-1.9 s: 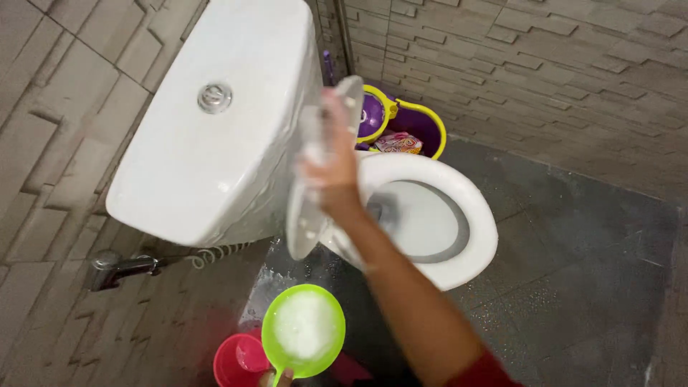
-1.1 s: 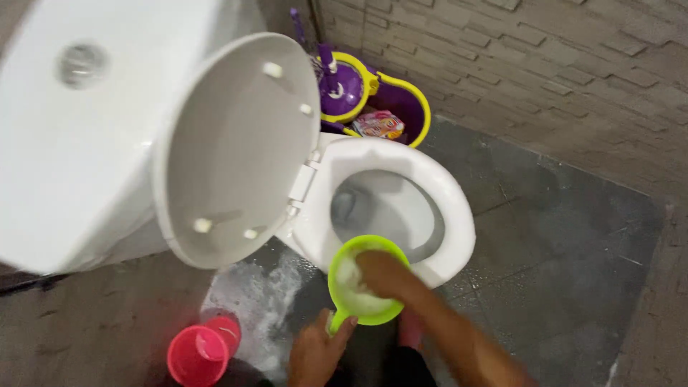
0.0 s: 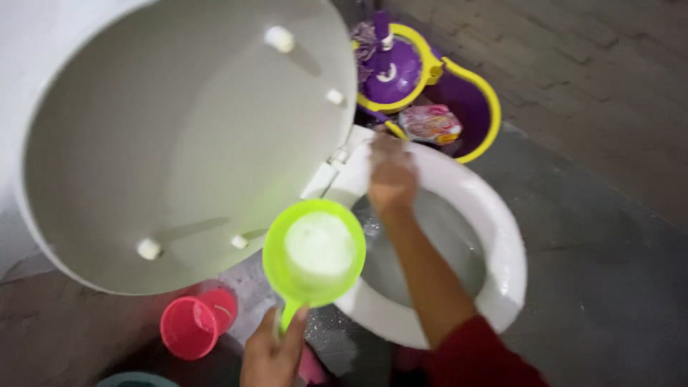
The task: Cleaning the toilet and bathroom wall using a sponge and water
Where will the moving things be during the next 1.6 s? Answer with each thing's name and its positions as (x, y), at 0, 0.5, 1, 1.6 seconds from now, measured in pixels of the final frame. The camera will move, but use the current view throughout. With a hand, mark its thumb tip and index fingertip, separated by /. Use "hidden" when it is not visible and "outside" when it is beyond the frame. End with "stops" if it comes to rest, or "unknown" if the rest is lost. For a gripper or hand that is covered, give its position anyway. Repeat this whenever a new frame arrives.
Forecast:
green plastic water dipper: (314, 254) (296, 289) (282, 317) (271, 308)
soapy brown and white sponge: (385, 140) (320, 225) (416, 179) (418, 284)
right hand: (383, 155)/(387, 131) (344, 217)/(344, 198) (413, 192)/(405, 180) (420, 283)/(427, 283)

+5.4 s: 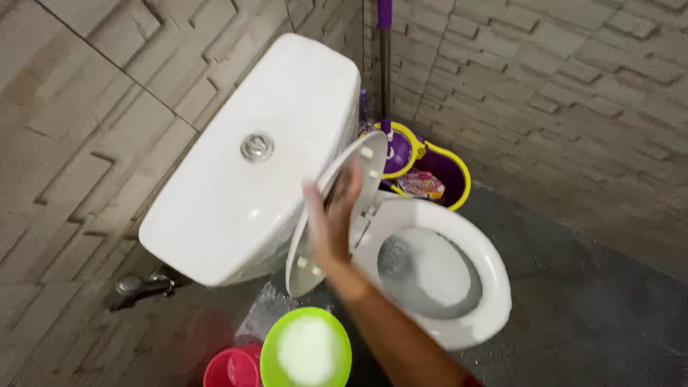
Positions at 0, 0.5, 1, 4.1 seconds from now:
white toilet lid: (338, 212) (444, 264) (431, 265) hidden
soapy brown and white sponge: (340, 188) (542, 269) (530, 316) outside
right hand: (303, 185)/(361, 165) (494, 282)/(535, 246) (517, 306)/(521, 302) outside

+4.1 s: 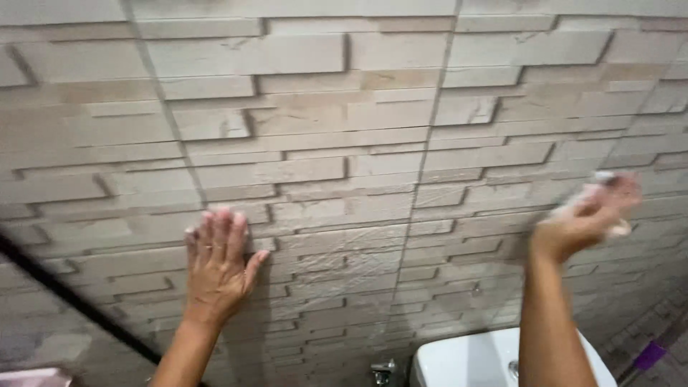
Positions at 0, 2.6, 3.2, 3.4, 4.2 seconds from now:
soapy brown and white sponge: (604, 196) (194, 378) (129, 306) (72, 381) (278, 277)
black shower hose: (75, 301) (60, 258) (45, 245) (62, 243) (36, 240)
left hand: (268, 257)/(239, 220) outside outside outside outside/(108, 366)
right hand: (558, 200)/(608, 184) (204, 373)/(158, 386) (102, 321)/(83, 310) (76, 380)/(67, 365) (277, 276)/(294, 275)

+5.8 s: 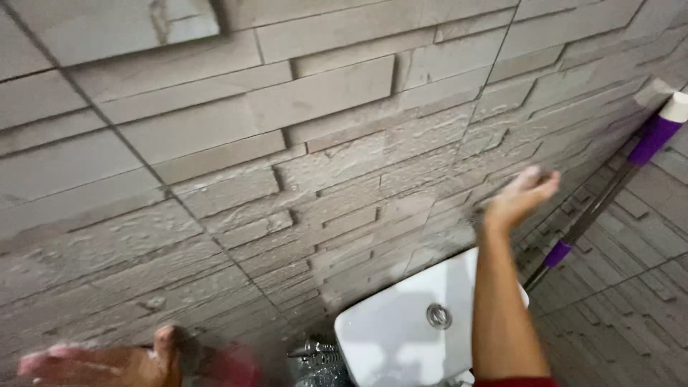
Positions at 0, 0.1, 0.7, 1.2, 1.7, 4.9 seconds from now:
soapy brown and white sponge: (529, 181) (511, 181) (269, 259) (246, 259) (136, 354) outside
right hand: (518, 179)/(545, 179) (497, 183)/(529, 180) (293, 272)/(288, 239) (262, 267)/(264, 235) (153, 360)/(130, 351) unknown

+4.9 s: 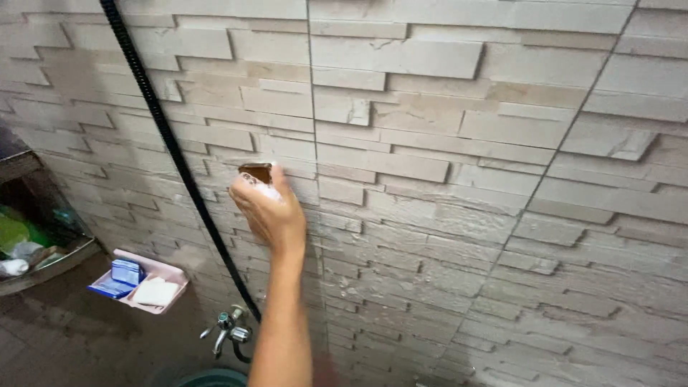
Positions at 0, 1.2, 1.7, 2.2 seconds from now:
soapy brown and white sponge: (256, 175) (349, 285) (242, 272) (245, 296)
left hand: (281, 169)/(249, 176) (346, 286)/(336, 284) (257, 269)/(242, 275) (234, 286)/(238, 290)

